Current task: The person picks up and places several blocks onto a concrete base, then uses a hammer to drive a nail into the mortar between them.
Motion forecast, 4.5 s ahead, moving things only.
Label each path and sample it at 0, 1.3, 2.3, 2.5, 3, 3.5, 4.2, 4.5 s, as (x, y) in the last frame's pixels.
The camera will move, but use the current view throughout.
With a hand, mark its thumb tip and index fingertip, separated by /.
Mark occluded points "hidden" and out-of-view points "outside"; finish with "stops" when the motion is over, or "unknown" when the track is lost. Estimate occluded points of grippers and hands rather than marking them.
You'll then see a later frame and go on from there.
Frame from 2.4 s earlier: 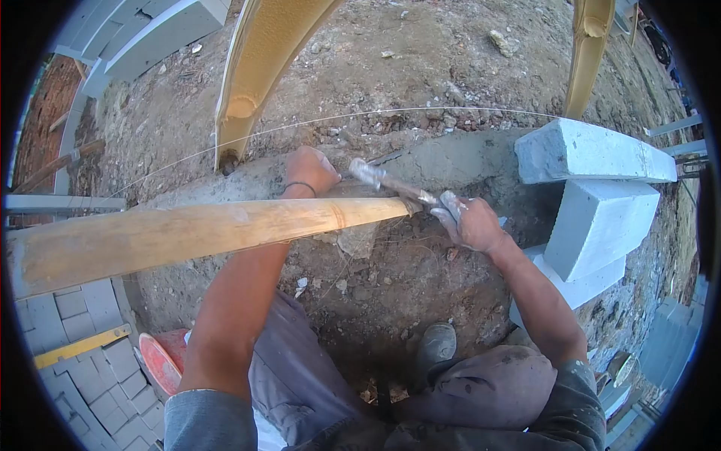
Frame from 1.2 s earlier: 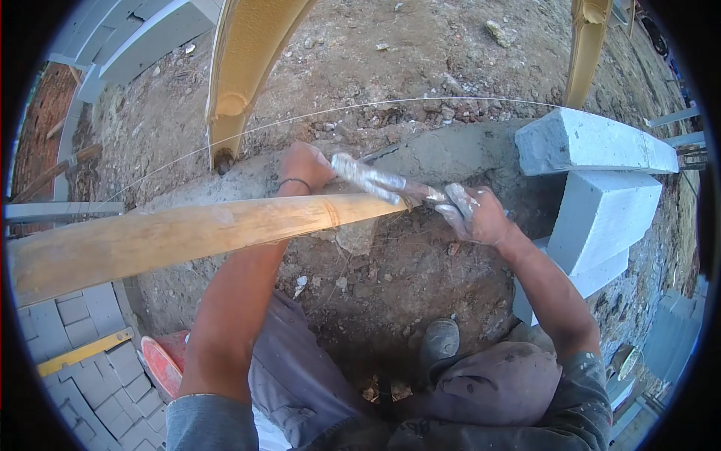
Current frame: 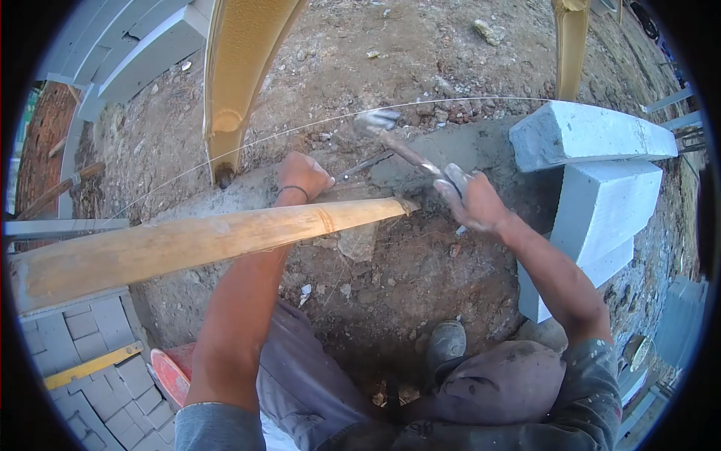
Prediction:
claw hammer: (408, 153) (393, 185) (397, 186) (393, 185) (410, 187) (445, 278) hidden hidden
left hand: (328, 180)/(315, 176) (327, 184)/(306, 168) (330, 182)/(308, 165) (326, 190)/(309, 172) (330, 183)/(310, 168) (296, 199)/(297, 191) (177, 388)/(176, 386) (187, 366)/(187, 365)
right hand: (438, 189)/(445, 182) (429, 212)/(437, 201) (432, 209)/(442, 201) (431, 214)/(439, 205) (422, 240)/(435, 238) (439, 314)/(441, 321) (391, 334)/(406, 324) (385, 330)/(402, 319)

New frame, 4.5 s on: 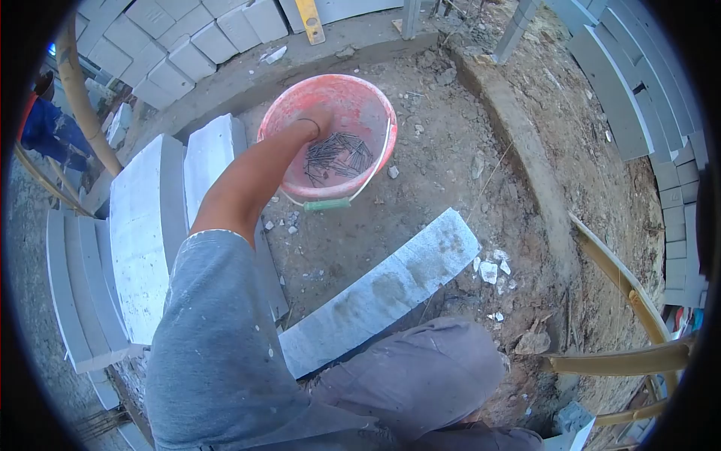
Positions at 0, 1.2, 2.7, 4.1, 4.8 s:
claw hammer: hidden hidden (517, 405) (547, 396) (582, 366)
left hand: (325, 126)/(325, 124) (317, 140)/(318, 134) (582, 330)/(583, 324) (577, 330)/(579, 328) (574, 331)/(577, 329)
right hand: (467, 383)/(467, 387) (462, 390)/(465, 396) (501, 419)/(492, 423) (530, 413)/(525, 416) (569, 390)/(569, 390)

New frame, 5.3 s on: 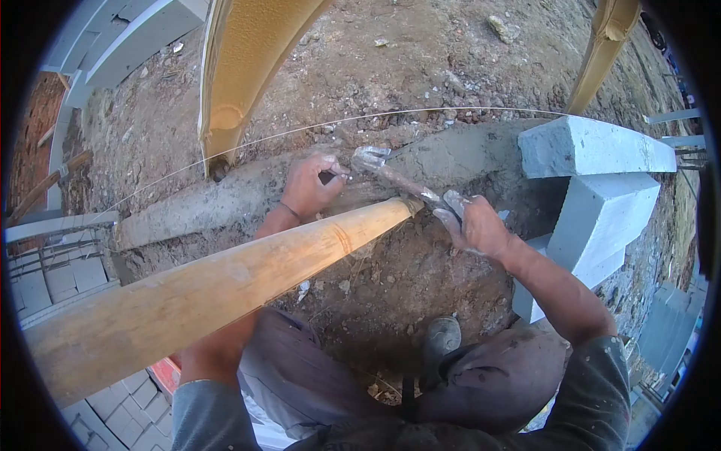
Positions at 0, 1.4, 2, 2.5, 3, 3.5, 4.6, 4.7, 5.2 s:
claw hammer: (408, 185) (407, 187) (413, 180) (415, 184) (407, 187) (421, 184) (407, 189) (406, 184) (443, 161)
right hand: (440, 215)/(448, 209) (445, 224)/(447, 204) (448, 216)/(450, 201) (440, 218)/(445, 208) (438, 219)/(441, 208) (442, 217)/(444, 207) (439, 214)/(442, 202) (441, 211)/(446, 199) (457, 209)/(460, 193)

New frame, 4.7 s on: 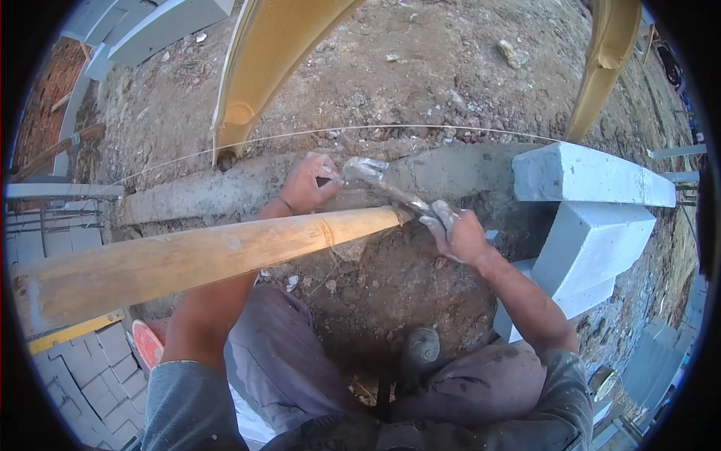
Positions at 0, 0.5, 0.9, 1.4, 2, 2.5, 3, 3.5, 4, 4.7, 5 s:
claw hammer: (399, 194) (432, 174) (398, 202) (404, 191) (396, 194) (387, 191) (399, 197) (392, 197) (394, 196) (481, 289) (455, 319)
left hand: (339, 184)/(335, 181) (337, 187)/(337, 181) (323, 175)/(323, 175) (323, 177)/(321, 177) (322, 178)/(320, 176) (328, 182)/(319, 172) (328, 180)/(321, 172) (329, 184)/(321, 173) (330, 183)/(319, 173) (343, 180)/(346, 167) (346, 176)/(349, 164)
right hand: (429, 223)/(435, 212) (440, 220)/(444, 205) (430, 231)/(435, 221) (430, 222)/(433, 210) (429, 217)/(432, 207) (421, 218)/(427, 209) (431, 223)/(436, 208) (434, 217)/(439, 205) (427, 224)/(442, 217) (469, 328)/(466, 327) (445, 345)/(439, 349)

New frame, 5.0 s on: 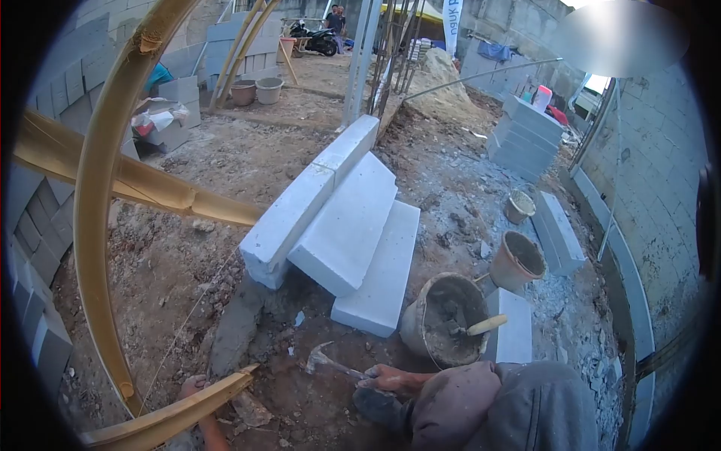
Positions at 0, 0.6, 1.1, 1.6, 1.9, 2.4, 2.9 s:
claw hammer: (341, 369) (346, 374) (345, 374) (272, 349) (234, 357) (222, 349) (218, 358)
left hand: (208, 384)/(201, 377) (198, 378)/(196, 374) (203, 381)/(200, 379) (206, 397)/(206, 397) (225, 411)/(208, 398) (229, 416)/(203, 403) (231, 419)/(203, 403)
right hand: (360, 383)/(369, 388) (361, 392)/(371, 392) (359, 392)/(373, 394) (306, 360)/(305, 357) (261, 358)/(264, 352) (249, 355)/(256, 351) (246, 357)/(243, 351)

